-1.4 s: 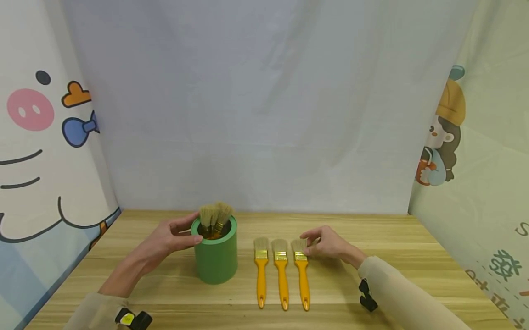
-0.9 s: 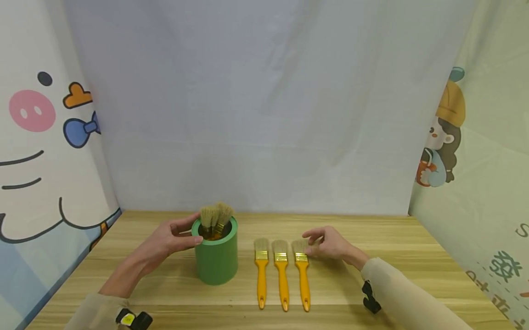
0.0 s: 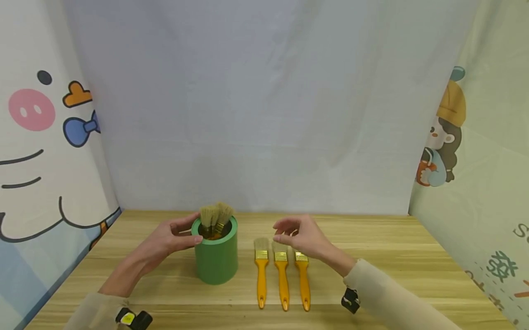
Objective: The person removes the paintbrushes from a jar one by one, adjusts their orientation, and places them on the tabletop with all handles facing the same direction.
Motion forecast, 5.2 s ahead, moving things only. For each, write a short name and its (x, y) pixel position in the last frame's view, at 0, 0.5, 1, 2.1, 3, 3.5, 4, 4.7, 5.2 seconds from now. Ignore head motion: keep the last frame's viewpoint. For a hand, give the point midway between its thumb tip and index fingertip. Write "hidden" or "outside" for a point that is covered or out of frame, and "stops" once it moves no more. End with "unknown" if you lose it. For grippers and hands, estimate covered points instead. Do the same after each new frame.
wide paintbrush with yellow handle: (220, 226) (220, 226) (220, 226) (223, 226) (220, 225) (221, 223) (223, 215) (226, 199) (239, 189)
right hand: (270, 230) (242, 221) (226, 212) (220, 209) (220, 210) (221, 206) (223, 196) (230, 173) (242, 162)

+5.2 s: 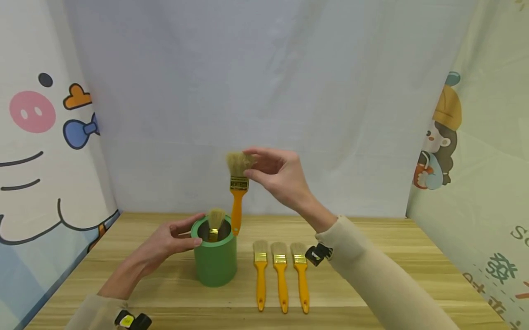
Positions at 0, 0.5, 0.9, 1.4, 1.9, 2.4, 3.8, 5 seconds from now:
wide paintbrush with yellow handle: (238, 191) (253, 210) (264, 227) (274, 240) (290, 247) (314, 256) (323, 274) (321, 271)
right hand: (241, 164) (256, 182) (268, 196) (278, 208) (293, 215) (312, 219) (316, 242) (316, 243)

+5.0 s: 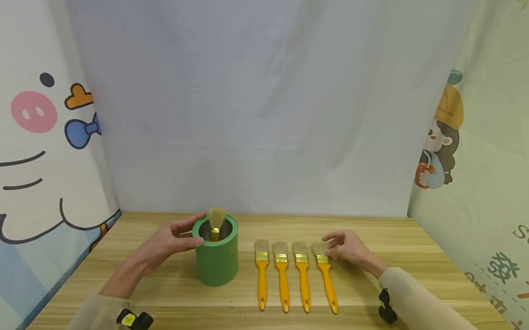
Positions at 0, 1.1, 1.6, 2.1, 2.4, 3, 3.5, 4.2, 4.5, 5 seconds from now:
wide paintbrush with yellow handle: (325, 272) (321, 260) stops
narrow paintbrush with yellow handle: (215, 226) (215, 226) (215, 226) (215, 226) (215, 226) (207, 225) stops
right hand: (317, 242) (317, 235) (284, 226) (237, 218) (222, 220) (210, 218) (203, 220) (201, 218) (203, 222) (205, 221)

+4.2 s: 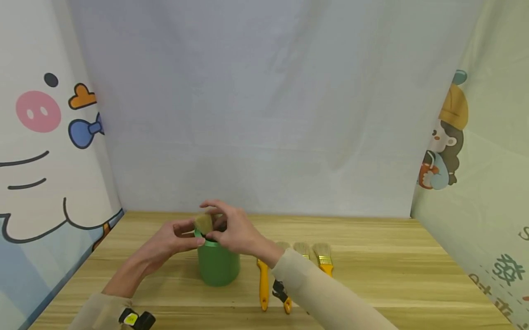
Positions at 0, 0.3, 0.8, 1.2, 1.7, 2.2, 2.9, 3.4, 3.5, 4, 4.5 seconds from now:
narrow paintbrush with yellow handle: (204, 225) (205, 226) (206, 226) (217, 223) (224, 214) (226, 201) (250, 194) (272, 218) (276, 222) (300, 241) (328, 255)
right hand: (203, 218) (205, 222) (207, 221) (216, 209) (224, 193) (228, 176) (252, 169) (272, 192) (275, 196) (297, 210) (321, 221)

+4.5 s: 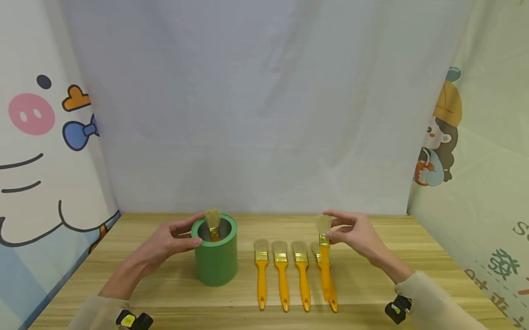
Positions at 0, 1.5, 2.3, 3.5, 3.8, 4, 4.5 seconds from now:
narrow paintbrush with yellow handle: (325, 253) (342, 268) (342, 270) (339, 265) stops
right hand: (318, 220) (333, 241) (333, 243) (324, 235) (296, 230) (273, 224) (234, 214)

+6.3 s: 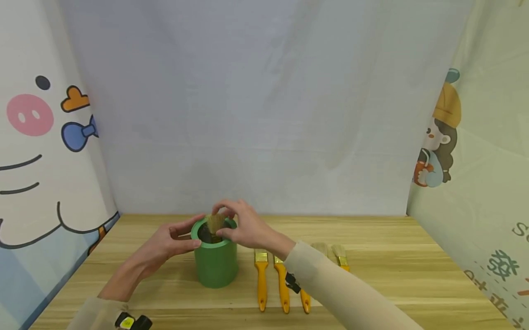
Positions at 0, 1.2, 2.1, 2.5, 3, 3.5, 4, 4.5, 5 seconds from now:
narrow paintbrush with yellow handle: (216, 229) (223, 223) (224, 209) (229, 195) (247, 194) (269, 219) (289, 238) (322, 247) (352, 254)
right hand: (214, 221) (221, 210) (224, 184) (230, 169) (247, 168) (266, 192) (285, 210) (315, 217) (342, 221)

